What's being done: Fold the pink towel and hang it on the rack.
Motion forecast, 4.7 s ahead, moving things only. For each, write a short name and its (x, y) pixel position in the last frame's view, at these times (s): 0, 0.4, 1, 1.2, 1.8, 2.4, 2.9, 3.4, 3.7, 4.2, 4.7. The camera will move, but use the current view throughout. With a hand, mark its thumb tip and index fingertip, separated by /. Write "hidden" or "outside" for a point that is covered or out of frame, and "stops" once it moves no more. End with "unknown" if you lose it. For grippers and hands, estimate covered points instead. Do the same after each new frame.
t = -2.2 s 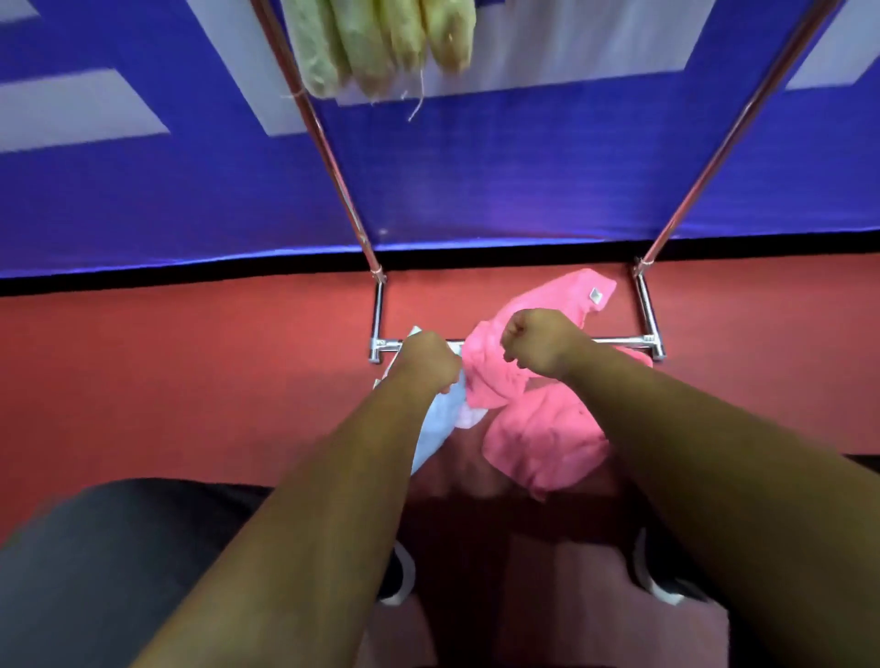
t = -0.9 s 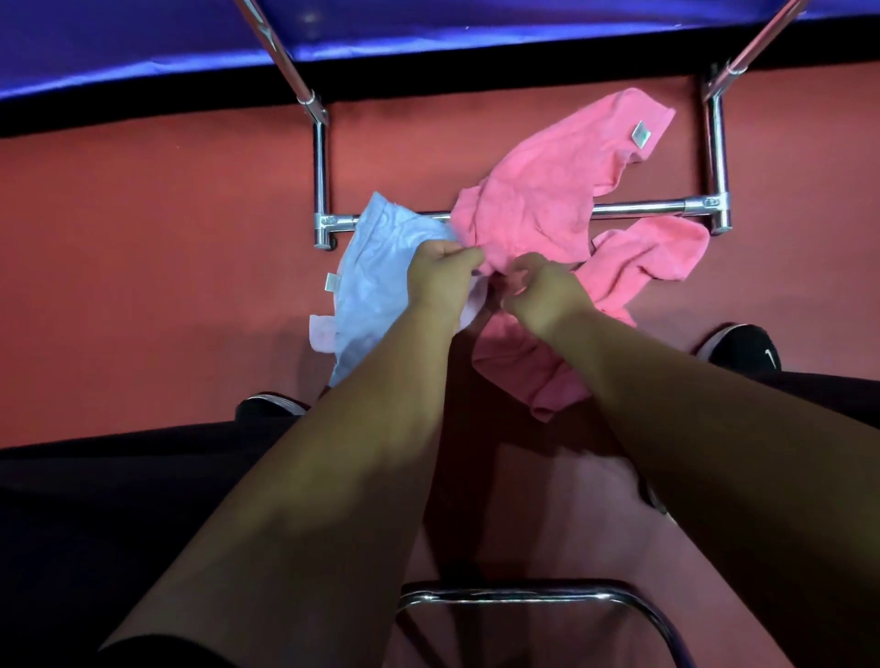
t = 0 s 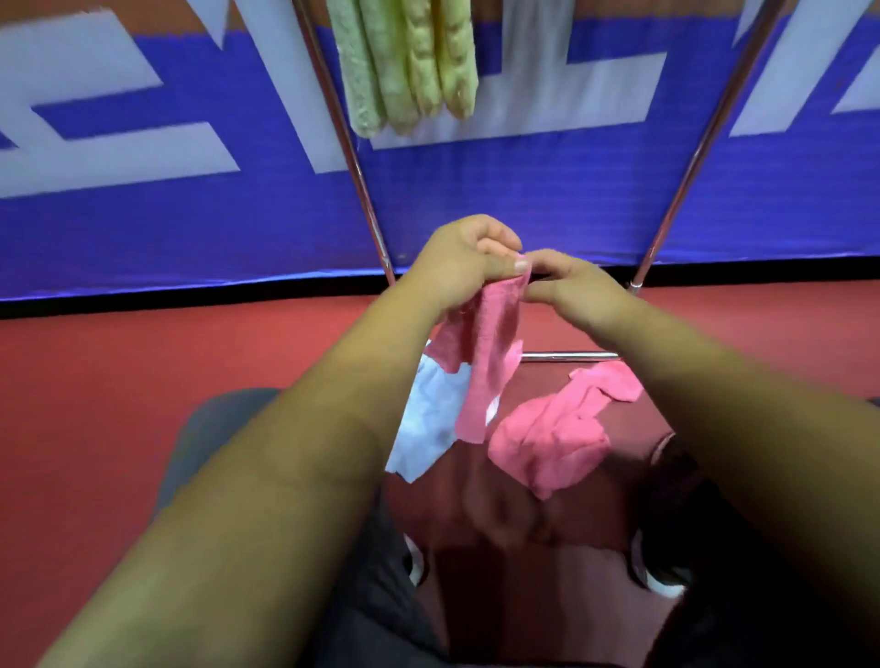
pink towel: (488, 344) (493, 371) (535, 355) (523, 364) (524, 343) (513, 341) (534, 322) (534, 333) (542, 335) (549, 320) (520, 344)
left hand: (519, 275)/(512, 256) (472, 335)/(459, 321) (475, 320)/(460, 320) (535, 291)/(526, 296) (483, 276)/(479, 272) (519, 262)/(499, 249) (513, 297)/(509, 292) (529, 285)/(521, 275) (528, 294)/(527, 268) (487, 290)/(468, 299) (493, 257)/(500, 240)
right hand: (515, 302)/(511, 278) (558, 284)/(553, 281) (554, 247)/(560, 257) (535, 311)/(552, 312) (560, 255)/(578, 274) (524, 268)/(525, 264) (565, 218)/(562, 238) (536, 260)/(543, 265) (542, 261)/(551, 261) (585, 230)/(592, 236) (539, 277)/(531, 279)

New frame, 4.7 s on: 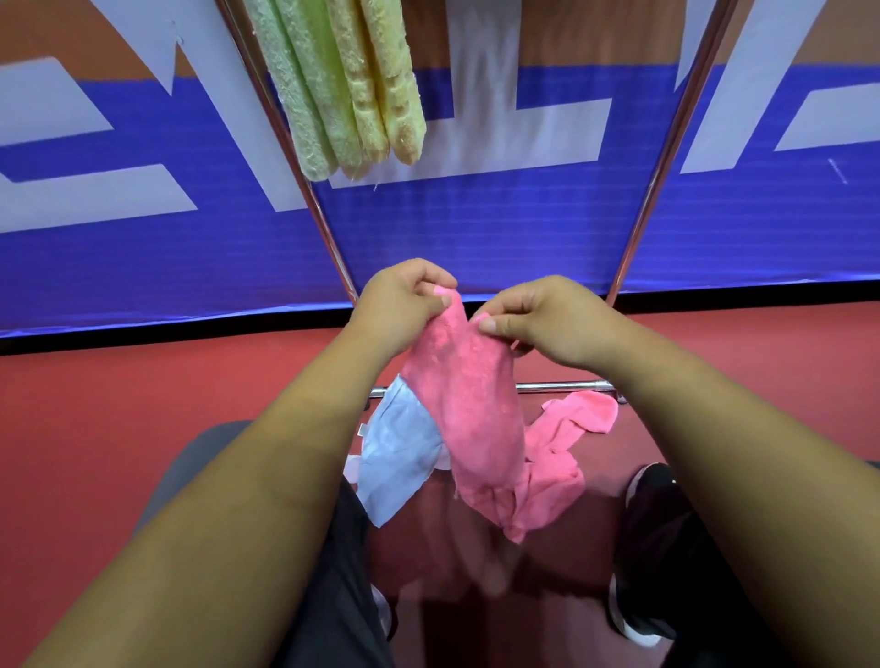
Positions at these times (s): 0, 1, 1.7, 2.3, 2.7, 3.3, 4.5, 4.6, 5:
pink towel: (470, 393) (488, 381) (491, 388) (485, 380) (480, 362) (479, 321) (433, 237) (433, 241) (441, 247)
left hand: (443, 304)/(449, 286) (474, 308)/(461, 286) (484, 304)/(481, 292) (481, 282)/(469, 281) (435, 267)/(429, 265) (399, 206)/(401, 197) (354, 113)/(349, 98) (359, 124)/(353, 109) (336, 111)/(347, 104)
right hand: (485, 325)/(477, 327) (500, 296)/(505, 292) (491, 278)/(509, 296) (519, 326)/(516, 324) (554, 286)/(536, 282) (552, 190)/(544, 193) (543, 102)/(524, 99) (549, 106)/(529, 111) (543, 103)/(532, 109)

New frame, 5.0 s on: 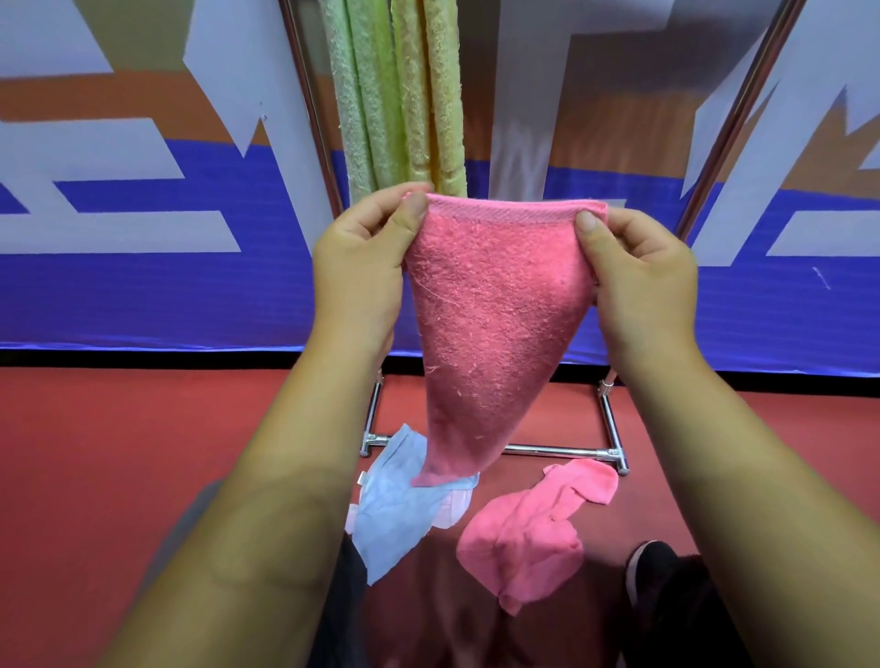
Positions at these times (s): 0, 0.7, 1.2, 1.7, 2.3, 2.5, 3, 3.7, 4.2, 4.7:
pink towel: (488, 320) (487, 338) (483, 373) (489, 360) (489, 379) (481, 380) (493, 365) (508, 315) (530, 326) (539, 352)
left hand: (417, 204)/(424, 198) (445, 236)/(447, 237) (440, 293)/(437, 303) (476, 264)/(473, 270) (488, 280)/(498, 261) (490, 287)/(504, 265) (513, 286)/(509, 254) (491, 209)/(492, 188) (515, 294)/(513, 284) (532, 335)/(542, 325)
right hand: (586, 216)/(575, 218) (560, 254)/(547, 271) (547, 294)/(549, 307) (531, 267)/(515, 271) (517, 285)/(495, 241) (516, 288)/(501, 240) (518, 275)/(530, 253) (536, 215)/(536, 198) (556, 191)/(550, 185) (585, 205)/(572, 231)

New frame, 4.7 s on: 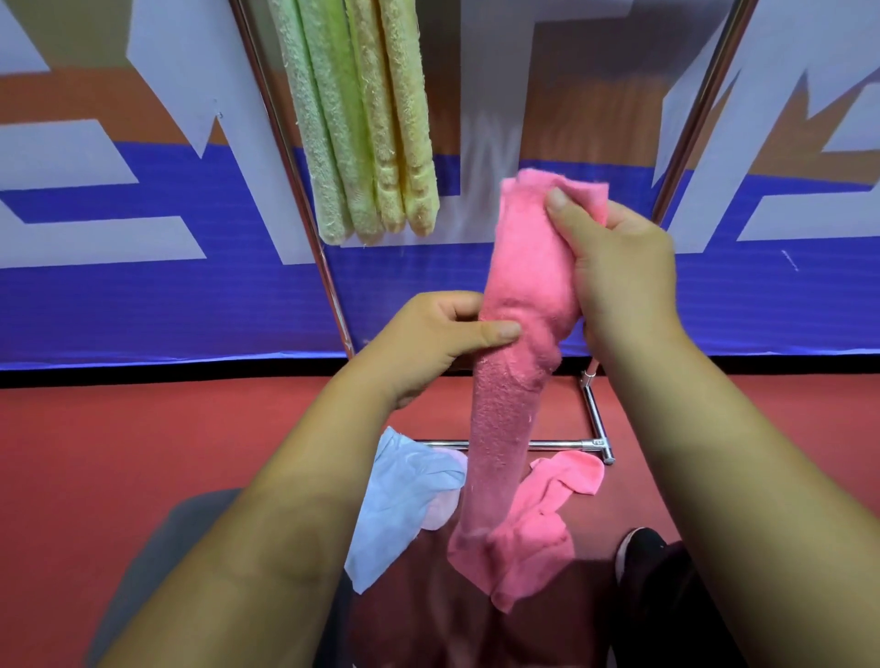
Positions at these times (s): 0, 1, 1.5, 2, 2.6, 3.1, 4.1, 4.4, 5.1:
pink towel: (516, 351) (462, 359) (494, 366) (457, 365) (517, 388) (456, 374) (474, 297) (480, 307) (478, 333)
left hand: (508, 334)/(517, 322) (423, 259)/(452, 277) (482, 321)/(488, 321) (438, 283)/(445, 288) (490, 361)/(501, 342) (470, 321)/(479, 311) (432, 350)/(433, 352) (407, 339)/(407, 336) (443, 379)/(425, 367)
right hand: (554, 197)/(543, 225) (480, 286)/(468, 284) (535, 280)/(517, 292) (482, 317)/(476, 323) (544, 301)/(529, 308) (501, 311)/(497, 271) (529, 310)/(503, 240) (532, 295)/(518, 259) (536, 280)/(528, 276)

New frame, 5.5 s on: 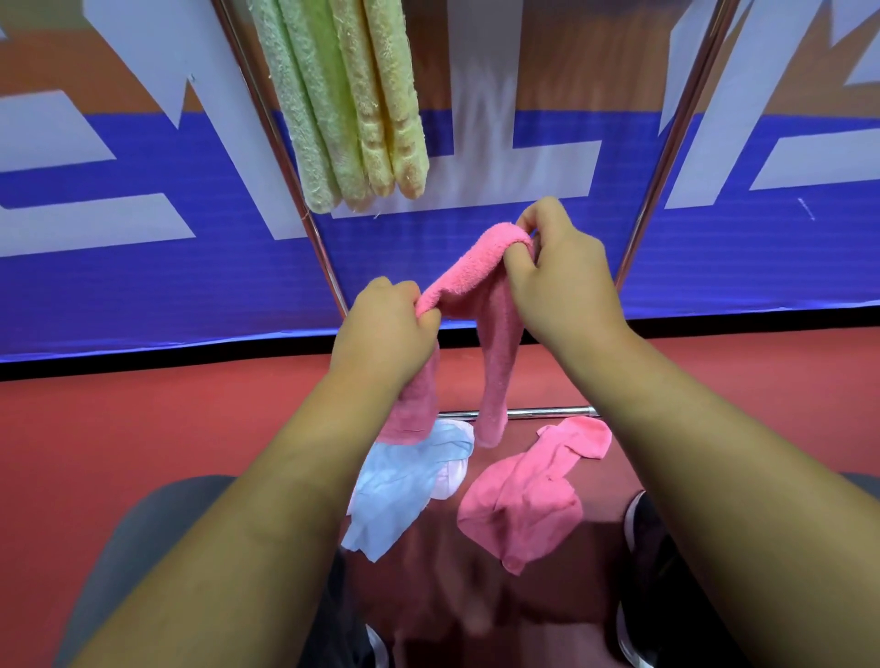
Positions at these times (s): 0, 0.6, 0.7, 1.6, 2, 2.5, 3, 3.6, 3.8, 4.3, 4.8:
pink towel: (474, 275) (492, 294) (491, 295) (443, 90) (459, 48) outside outside outside outside outside outside
left hand: (426, 303)/(411, 318) (474, 292)/(452, 287) (455, 284)/(440, 281) (344, 125)/(360, 114) (478, 38)/(444, 8) outside outside outside outside outside (475, 126)/(455, 102)
right hand: (522, 243)/(521, 239) (526, 248)/(523, 242) (531, 252)/(524, 243) (527, 89)/(531, 108) outside outside outside outside outside outside (493, 72)/(495, 61)

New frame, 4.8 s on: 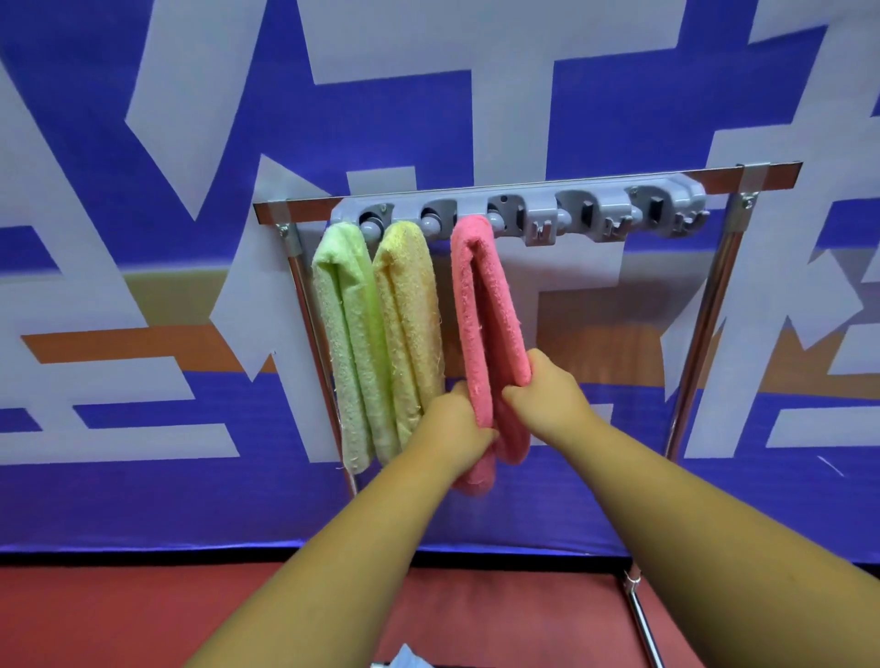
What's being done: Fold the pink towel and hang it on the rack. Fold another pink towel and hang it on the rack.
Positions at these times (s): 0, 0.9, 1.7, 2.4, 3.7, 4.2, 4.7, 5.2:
pink towel: (484, 337) (478, 335) (483, 448) stops
left hand: (500, 430)/(483, 401) (487, 463)/(490, 453) (451, 544)/(461, 555) outside outside outside outside outside
right hand: (515, 391)/(516, 381) (493, 453)/(494, 451) (535, 523)/(532, 542) outside outside outside (524, 661)/(533, 665) outside

